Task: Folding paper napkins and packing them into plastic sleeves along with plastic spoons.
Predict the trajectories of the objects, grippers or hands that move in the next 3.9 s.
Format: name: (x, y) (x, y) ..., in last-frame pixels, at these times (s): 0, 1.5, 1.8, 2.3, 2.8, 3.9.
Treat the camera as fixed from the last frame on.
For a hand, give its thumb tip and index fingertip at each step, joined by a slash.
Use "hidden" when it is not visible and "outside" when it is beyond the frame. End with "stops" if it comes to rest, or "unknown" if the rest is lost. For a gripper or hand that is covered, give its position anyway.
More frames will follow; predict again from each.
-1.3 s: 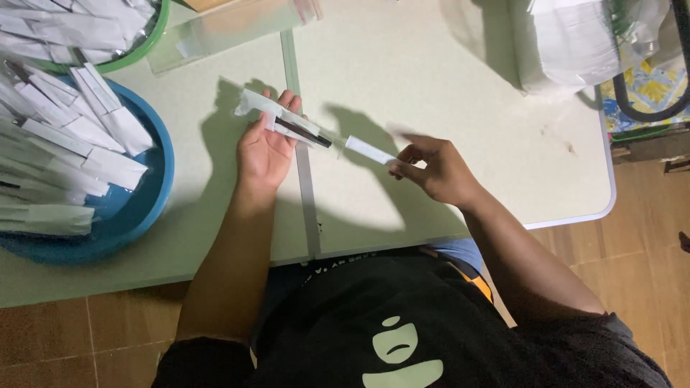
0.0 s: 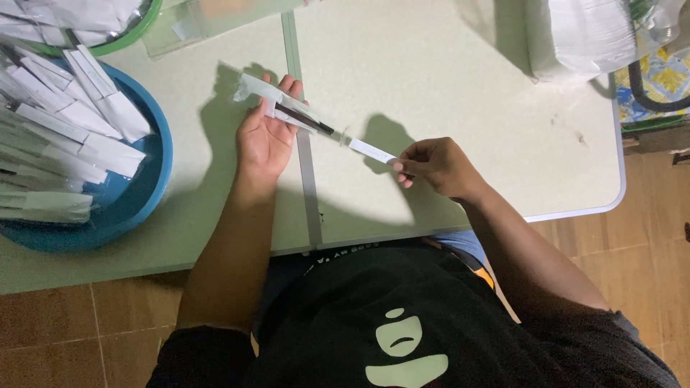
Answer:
clear plastic sleeve with napkin and black cutlery: (293, 110) (289, 112) (289, 111) (295, 97) (329, 159) (23, 180)
narrow folded white napkin: (373, 152) (313, 133) (298, 121) (304, 106) (333, 154) hidden
left hand: (263, 99)/(267, 75) (260, 99)/(269, 77) (265, 101)/(272, 77) (221, 101)/(233, 100) (323, 190)/(321, 167) (78, 185)/(54, 192)
right hand: (397, 170)/(396, 171) (346, 157)/(341, 135) (327, 134)/(326, 123) (339, 99)/(336, 92) (333, 109)/(337, 124) (356, 184)/(349, 166)

